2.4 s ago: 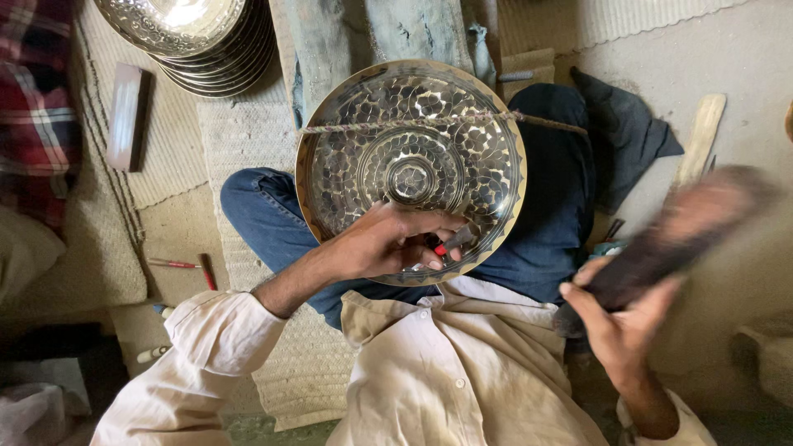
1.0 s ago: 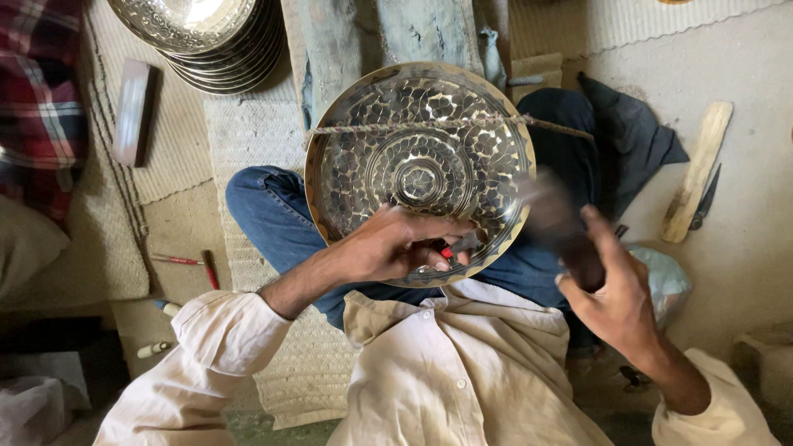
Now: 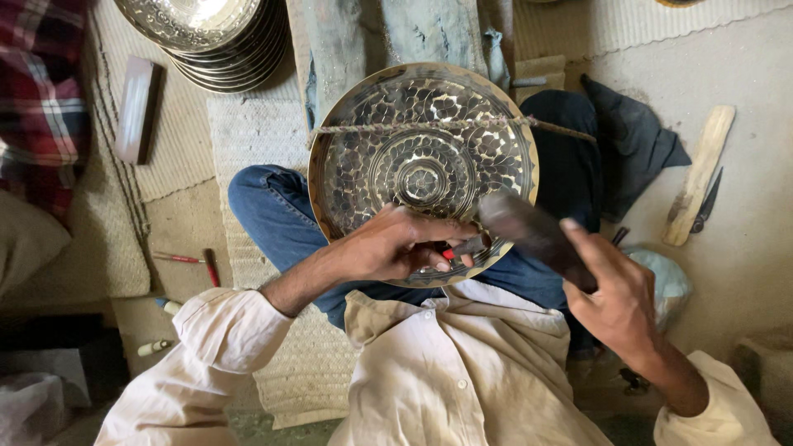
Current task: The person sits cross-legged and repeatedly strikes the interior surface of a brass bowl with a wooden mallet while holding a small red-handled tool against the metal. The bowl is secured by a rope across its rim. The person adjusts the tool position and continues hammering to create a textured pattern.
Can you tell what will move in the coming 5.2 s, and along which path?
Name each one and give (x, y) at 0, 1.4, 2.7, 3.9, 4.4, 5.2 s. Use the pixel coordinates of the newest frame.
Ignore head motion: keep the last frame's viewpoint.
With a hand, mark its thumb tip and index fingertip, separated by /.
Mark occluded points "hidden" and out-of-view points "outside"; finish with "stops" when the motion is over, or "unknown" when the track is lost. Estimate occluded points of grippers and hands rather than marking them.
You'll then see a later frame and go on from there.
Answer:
dark wooden mallet: (541, 243) (683, 230) (595, 204) (599, 209) (601, 194) (691, 169)
small red-handled chisel: (460, 249) (464, 237) (461, 234) (460, 237) (448, 225) (450, 220)
left hand: (433, 262)/(480, 232) (449, 251)/(481, 214) (446, 246)/(483, 211) (446, 249)/(479, 218) (431, 238)/(465, 200) (436, 234)/(457, 190)
right hand: (567, 273)/(568, 225) (576, 267)/(640, 228) (568, 258)/(589, 221) (566, 257)/(593, 211) (555, 241)/(593, 210) (588, 236)/(673, 173)

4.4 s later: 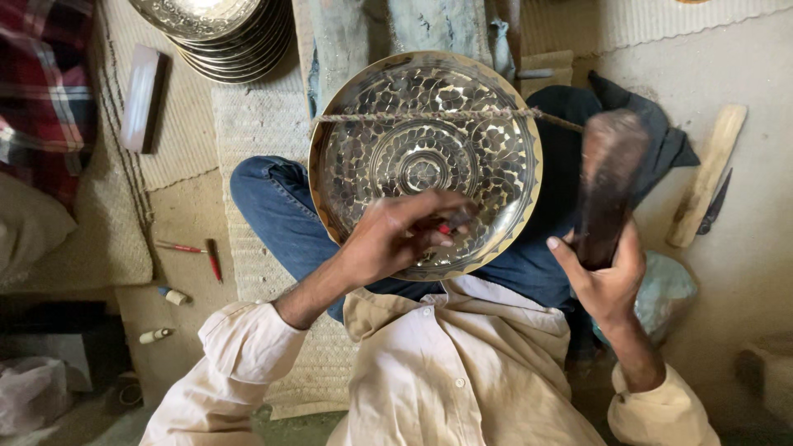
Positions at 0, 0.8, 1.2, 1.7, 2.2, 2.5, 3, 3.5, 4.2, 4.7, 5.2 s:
dark wooden mallet: (606, 196) (699, 173) (524, 203) (582, 170) (526, 208) (569, 197) (571, 197) (538, 212) (685, 205) (610, 176) (700, 232)
left hand: (433, 237)/(468, 199) (438, 233)/(460, 189) (437, 231)/(462, 189) (428, 231)/(463, 190) (431, 234)/(468, 204) (436, 233)/(468, 195) (442, 238)/(475, 201) (438, 234)/(470, 199) (434, 226)/(449, 192) (432, 228)/(451, 195) (440, 234)/(453, 202)
right hand: (558, 242)/(597, 212) (592, 238)/(680, 176) (573, 237)/(559, 175) (564, 242)/(598, 153) (582, 241)/(559, 184) (568, 243)/(592, 166) (575, 243)/(597, 177) (578, 258)/(569, 198) (589, 244)/(684, 208) (576, 235)/(635, 164) (605, 230)/(695, 196)

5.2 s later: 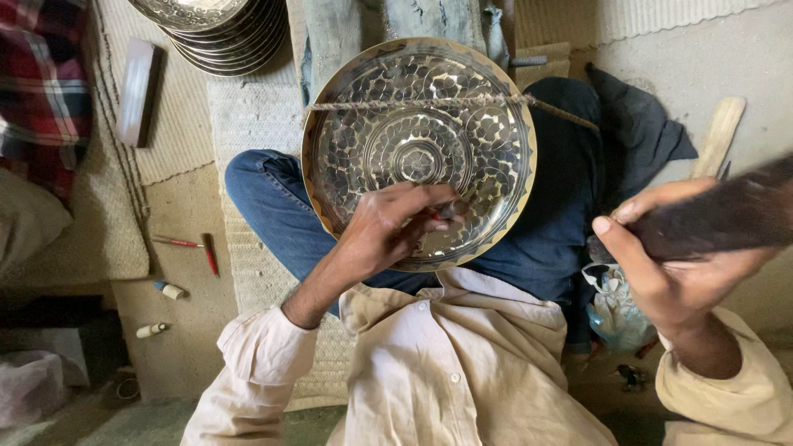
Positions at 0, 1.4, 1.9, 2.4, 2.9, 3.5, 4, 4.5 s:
dark wooden mallet: (706, 221) (555, 194) (551, 192) (560, 182) (531, 182) (547, 195) (546, 183) (513, 142)
small red-handled chisel: (445, 212) (445, 210) (444, 210) (394, 187) (411, 199) (414, 212) (414, 203) (413, 195)
left hand: (439, 223)/(453, 191) (435, 221)/(454, 187) (430, 221)/(452, 186) (408, 196)/(399, 173) (419, 213)/(411, 186) (421, 218)/(415, 205) (415, 213)/(407, 181) (415, 212)/(409, 183)
right hand: (607, 219)/(702, 183) (584, 223)/(580, 169) (585, 223)/(584, 162) (588, 220)/(597, 161) (596, 202)/(565, 154) (591, 180)/(514, 173) (582, 174)/(515, 157) (564, 188)/(550, 119)

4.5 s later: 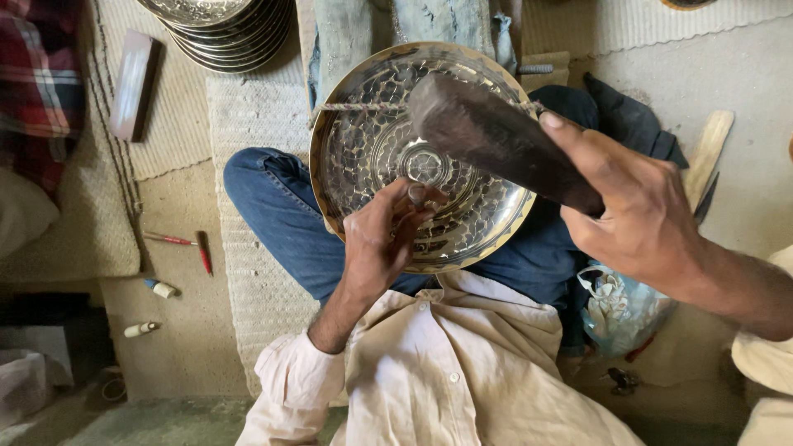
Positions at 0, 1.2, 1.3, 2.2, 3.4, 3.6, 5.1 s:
dark wooden mallet: (520, 146) (532, 147) (540, 193) (639, 265) (584, 261) (606, 256) (553, 261)
small red-handled chisel: (416, 196) (421, 202) (425, 207) (463, 247) stops
left hand: (417, 213)/(413, 184) (416, 220)/(419, 199) (418, 220)/(417, 208) (446, 262)/(488, 230) (443, 263)/(491, 240) (445, 263)/(490, 238) (436, 254)/(492, 239)
right hand: (566, 193)/(559, 125) (571, 184)/(561, 115) (597, 199)/(527, 166) (559, 304)/(605, 274) (562, 300)/(596, 254) (561, 295)/(599, 251) (582, 292)/(586, 244)

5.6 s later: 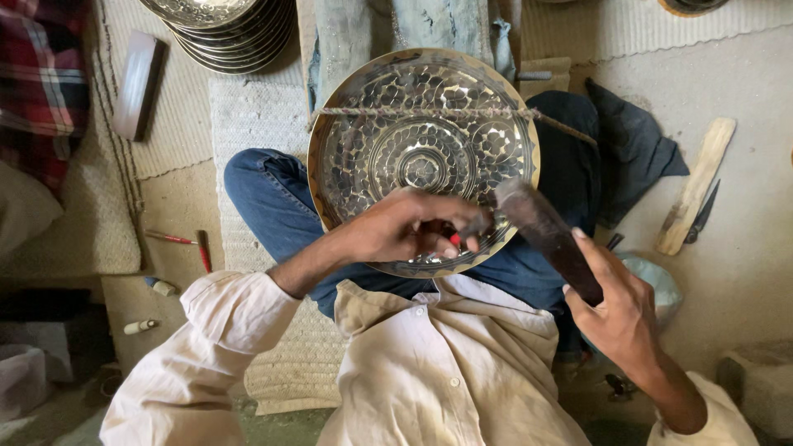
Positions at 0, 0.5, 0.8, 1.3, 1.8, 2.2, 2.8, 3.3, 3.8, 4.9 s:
dark wooden mallet: (554, 244) (692, 238) (553, 239) (613, 214) (553, 234) (567, 232) (573, 230) (564, 228) (575, 225) (591, 179)
small red-handled chisel: (465, 232) (469, 235) (468, 236) (466, 235) (465, 239) (465, 240) (467, 239) (464, 225) (455, 209) (457, 222)
left hand: (460, 254)/(494, 226) (456, 257)/(488, 218) (456, 257)/(486, 220) (449, 254)/(482, 220) (448, 253)/(479, 224) (444, 250)/(484, 222) (448, 254)/(485, 220) (451, 242)/(483, 205) (451, 233)/(467, 188) (447, 239)/(476, 197)
right hand: (574, 291)/(587, 240) (587, 267)/(637, 242) (583, 274)/(585, 219) (576, 269)/(625, 200) (582, 272)/(586, 221) (589, 271)/(590, 225) (596, 270)/(600, 226) (594, 267)/(599, 212) (558, 258)/(595, 208) (565, 249)/(577, 190)

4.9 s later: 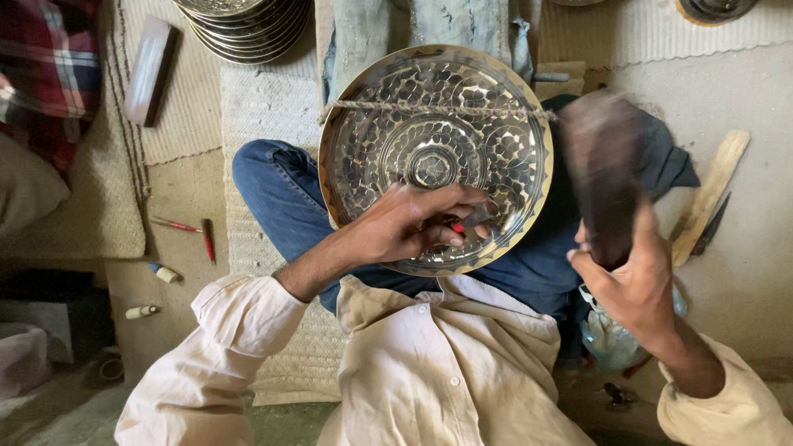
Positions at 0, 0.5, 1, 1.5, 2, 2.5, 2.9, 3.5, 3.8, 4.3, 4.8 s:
dark wooden mallet: (606, 183) (539, 208) (598, 184) (551, 220) (588, 207) (699, 190) (644, 230) (541, 230) (596, 220) (537, 230) (590, 228)
left hand: (457, 237)/(489, 196) (454, 238)/(490, 201) (454, 239)/(487, 201) (457, 241)/(485, 213) (456, 241)/(489, 201) (457, 233)/(482, 191) (460, 228)/(488, 191) (458, 241)/(493, 212) (460, 242)/(494, 211) (451, 241)/(493, 222) (456, 245)/(492, 219)
right hand: (575, 253)/(591, 194) (585, 248)/(577, 179) (585, 246)/(607, 176) (594, 250)/(617, 184) (602, 251)/(611, 189) (600, 240)/(623, 220) (556, 239)/(607, 217) (581, 270)/(610, 231) (574, 270)/(606, 214) (579, 269)/(603, 213) (594, 264)/(613, 217)

